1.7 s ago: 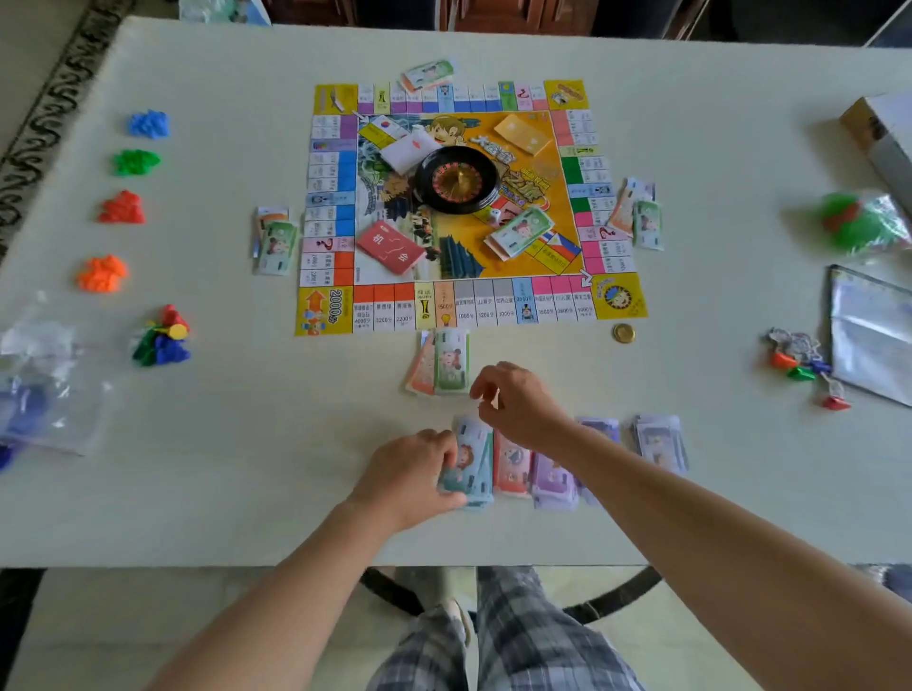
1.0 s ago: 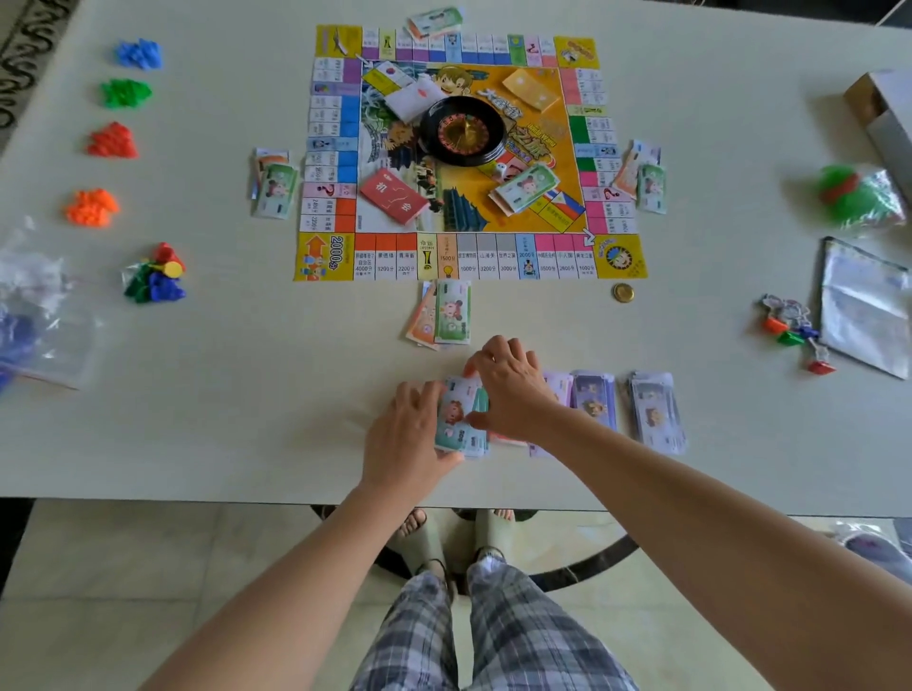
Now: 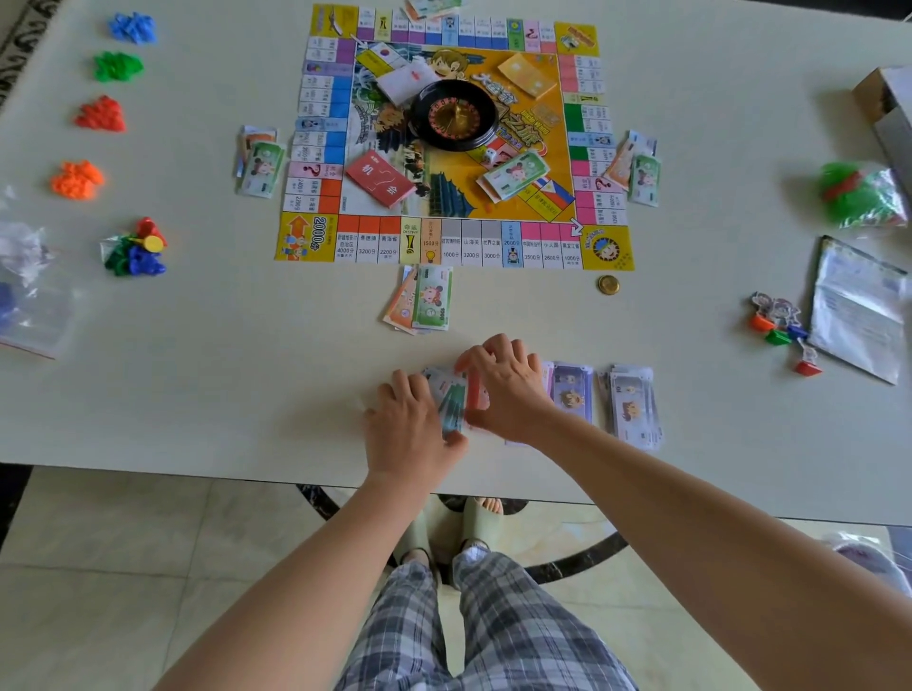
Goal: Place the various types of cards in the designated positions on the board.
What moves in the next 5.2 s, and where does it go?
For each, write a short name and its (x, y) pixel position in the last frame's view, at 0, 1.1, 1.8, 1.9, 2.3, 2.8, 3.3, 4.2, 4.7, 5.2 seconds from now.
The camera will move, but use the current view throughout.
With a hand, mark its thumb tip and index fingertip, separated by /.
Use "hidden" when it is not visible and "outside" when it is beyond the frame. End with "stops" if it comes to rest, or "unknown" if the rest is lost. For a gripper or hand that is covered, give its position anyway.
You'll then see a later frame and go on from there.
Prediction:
stack of teal play money: (446, 400) (438, 405) (432, 406) (435, 403) (431, 403) (360, 372) (347, 383) (350, 310) (298, 247) (181, 156)
teal play banknote: hidden hidden hidden hidden hidden (433, 401) (430, 372) (429, 297) stops
teal play banknote: hidden hidden hidden hidden hidden hidden hidden hidden (330, 203) (263, 168)
left hand: (458, 423)/(413, 391) (444, 440)/(418, 398) (423, 431)/(418, 342) (427, 430)/(433, 343) (429, 405)/(420, 363) (367, 371)/(379, 361) (384, 367)/(388, 370) (363, 306)/(379, 296) (304, 234)/(323, 221) (198, 144)/(201, 141)
right hand: (460, 414)/(459, 362) (433, 398)/(456, 368) (422, 408)/(460, 370) (430, 406)/(458, 371) (450, 398)/(451, 389) (418, 427)/(443, 355) (410, 392)/(426, 355) (428, 298)/(450, 262) (344, 195)/(351, 196) (276, 152)/(282, 149)

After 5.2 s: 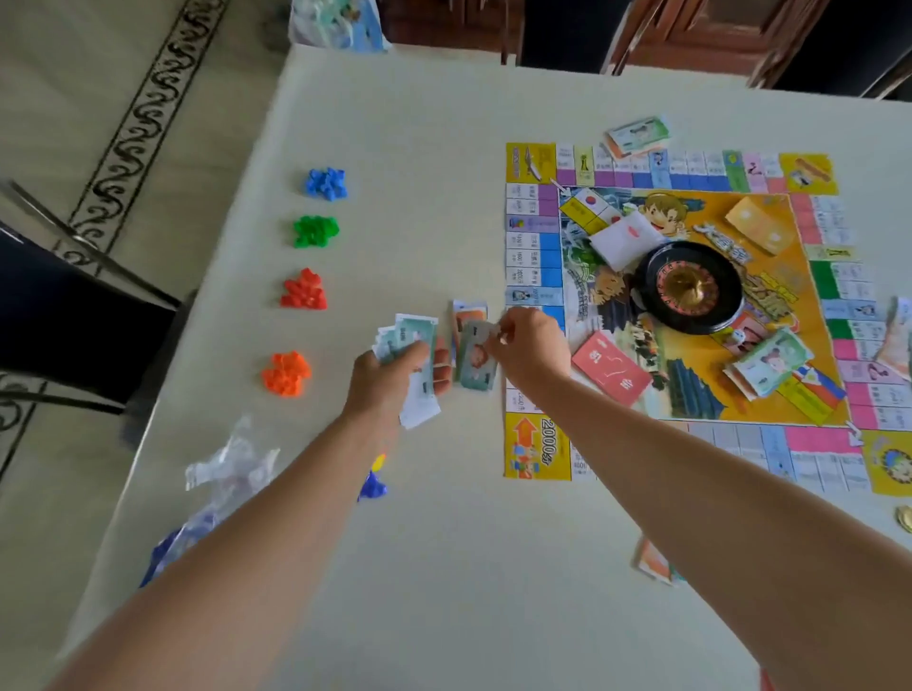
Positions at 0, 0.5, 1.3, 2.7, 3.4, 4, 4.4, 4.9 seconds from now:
stack of teal play money: (410, 365) (513, 297) (625, 156) outside (893, 394) (878, 407) (860, 384) (803, 362)
teal play banknote: hidden (527, 272) (640, 138) (638, 145) stops
left hand: (428, 351)/(432, 347) (546, 281)/(536, 291) (617, 167)/(629, 165) (903, 377)/outside (838, 401)/(844, 393) (828, 396)/(830, 389) (823, 385)/(822, 377) (771, 395)/(785, 365)
right hand: (492, 336)/(498, 333) (540, 261)/(543, 261) (657, 134)/(659, 134) outside (875, 367)/(861, 383) (872, 359)/(851, 390) (847, 371)/(844, 377) (798, 344)/(787, 341)

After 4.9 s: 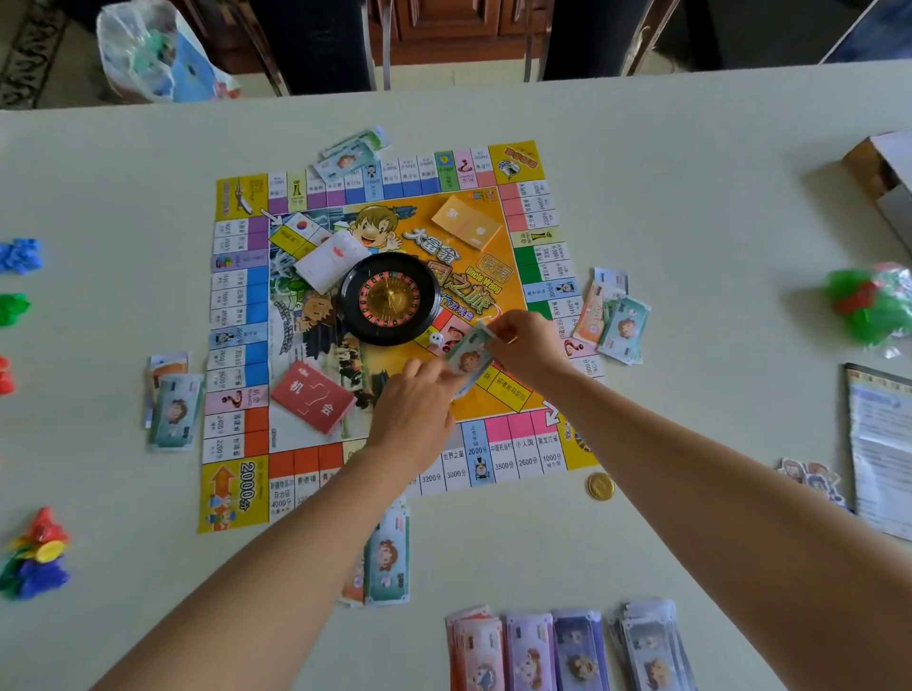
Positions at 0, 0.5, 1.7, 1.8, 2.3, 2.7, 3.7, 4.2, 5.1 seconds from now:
stack of red play money: (477, 655) (477, 655) (484, 662) (488, 660) (484, 663) (479, 668) (388, 682) outside outside
left hand: (454, 394)/(470, 361) (425, 409)/(448, 383) (476, 674)/(452, 585) (475, 676)/(453, 585) outside/(461, 613) outside/(455, 630) outside/(403, 677) (435, 690)/outside outside
right hand: (495, 334)/(489, 333) (479, 361)/(467, 347) (513, 688)/(506, 634) outside/(508, 616) (496, 669)/(497, 604) (495, 647)/(504, 659) outside/(468, 639) outside/(447, 659) (447, 659)/(462, 580)

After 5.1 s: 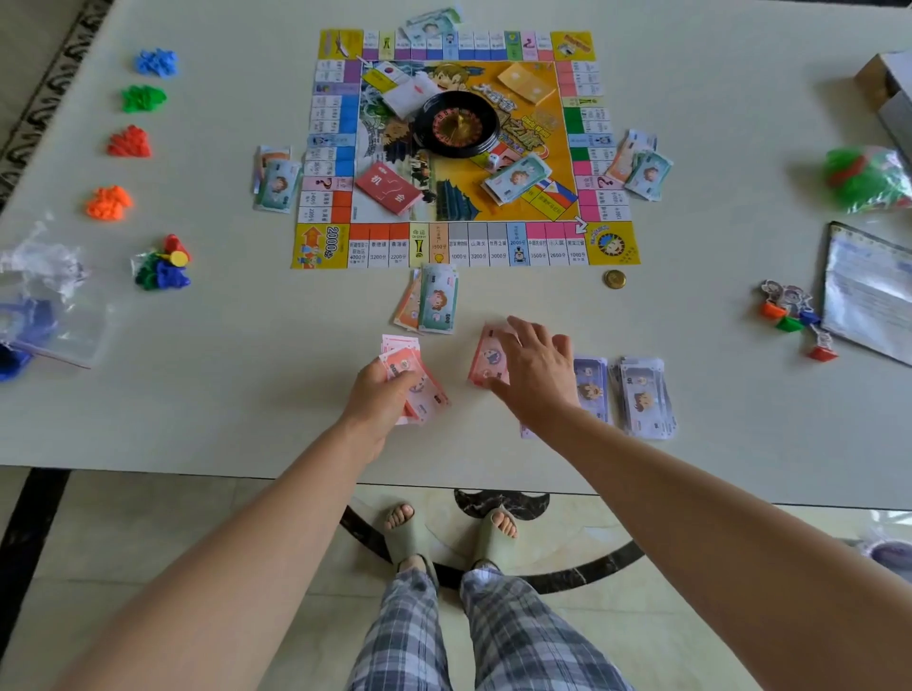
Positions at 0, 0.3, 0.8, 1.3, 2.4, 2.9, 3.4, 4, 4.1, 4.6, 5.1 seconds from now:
stack of red play money: (408, 380) (415, 377) (420, 356) (360, 317) (218, 190) (291, 139) (387, 73) (412, 43) (418, 42) (524, 89) (575, 157)
red play banknote: (490, 356) (487, 364) (469, 346) (438, 307) hidden (439, 306) stops
red play banknote: hidden hidden hidden hidden hidden (309, 121) (436, 38) (438, 27) stops
red play banknote: hidden hidden hidden hidden hidden hidden hidden hidden hidden (562, 72) (642, 172)
left hand: (415, 377)/(421, 371) (418, 375)/(428, 370) (456, 347)/(443, 348) (364, 308)/(382, 299) (215, 183)/(225, 172) (303, 112)/(305, 122) (392, 55)/(400, 56) (425, 30)/(423, 28) (433, 26)/(432, 27) (541, 58)/(539, 87) (583, 148)/(600, 147)
right hand: (479, 373)/(497, 321) (474, 381)/(484, 339) (451, 369)/(455, 313) (441, 292)/(453, 287) (283, 187)/(292, 191) (309, 106)/(316, 114) (458, 33)/(447, 29) (461, 14)/(470, 9) outside (575, 69)/(573, 70) (657, 155)/(670, 146)

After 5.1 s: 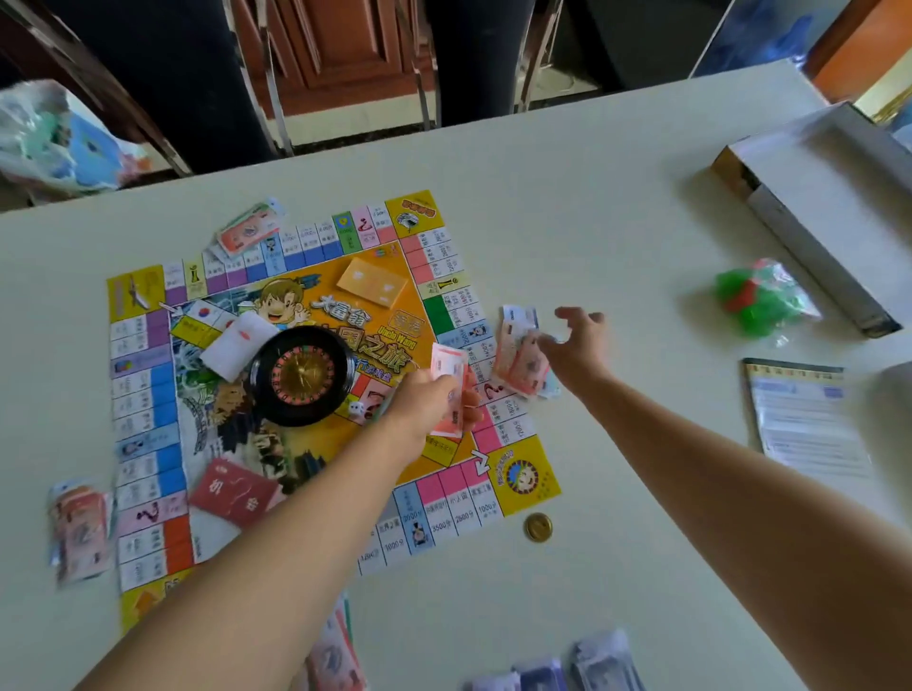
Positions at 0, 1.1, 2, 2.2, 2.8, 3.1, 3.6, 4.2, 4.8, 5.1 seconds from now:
stack of red play money: (449, 389) (396, 429) stops
stack of light purple play money: (493, 684) (493, 684) (493, 684) (493, 684) (497, 665) (492, 655) (483, 655) (483, 664) outside outside
left hand: (454, 389)/(473, 387) (389, 452)/(378, 445) (396, 499)/(402, 457) (447, 623)/(452, 594) outside outside outside outside outside outside
right hand: (541, 339)/(552, 317) (419, 415)/(410, 398) (417, 427)/(398, 414) (451, 485)/(432, 487) outside/(488, 658) outside/(483, 654) outside/(475, 666) outside outside/(485, 674) outside

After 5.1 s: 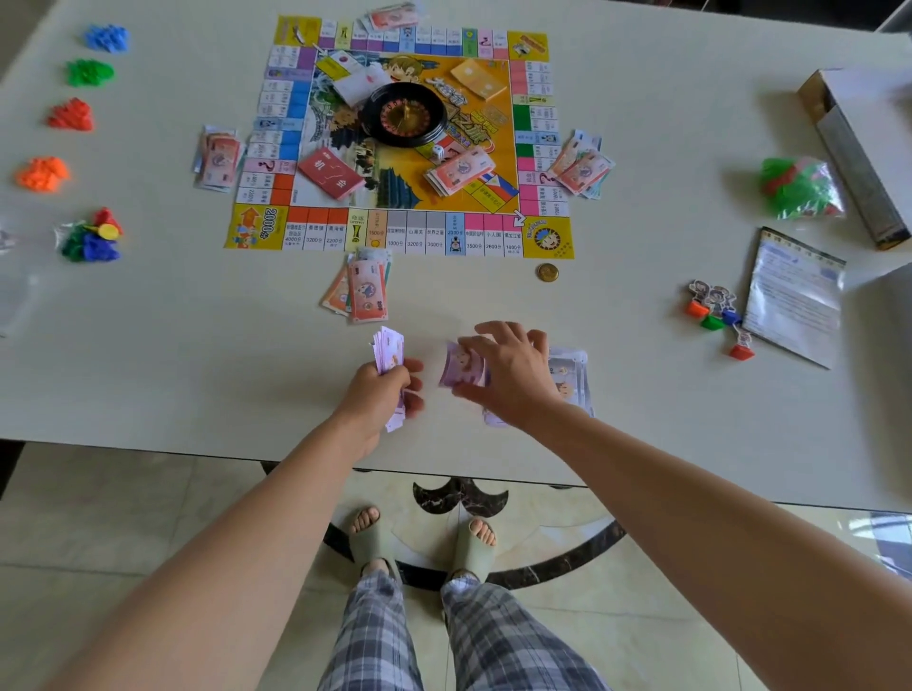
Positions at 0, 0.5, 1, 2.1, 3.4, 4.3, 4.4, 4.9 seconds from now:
stack of light purple play money: (390, 375) (376, 351) (276, 297) (166, 148) (331, 1) (439, 41) (466, 63) (516, 149)
light purple play banknote: (462, 366) (423, 360) (375, 300) stops
light purple play banknote: hidden hidden hidden (192, 124) (232, 107) stops
light purple play banknote: hidden hidden hidden hidden outside (397, 11) stops
light purple play banknote: hidden hidden hidden hidden hidden (451, 46) (483, 65) (587, 179)
left hand: (404, 377)/(422, 373) (409, 361)/(401, 373) (281, 286)/(306, 279) (186, 140)/(183, 137) outside (463, 28)/(454, 27) (493, 45)/(485, 54) (538, 136)/(547, 142)
right hand: (453, 383)/(463, 338) (427, 355)/(434, 352) (374, 293)/(380, 275) (216, 136)/(221, 134) (409, 5)/(405, 0) (456, 31)/(461, 22) (489, 51)/(496, 42) (603, 158)/(605, 153)

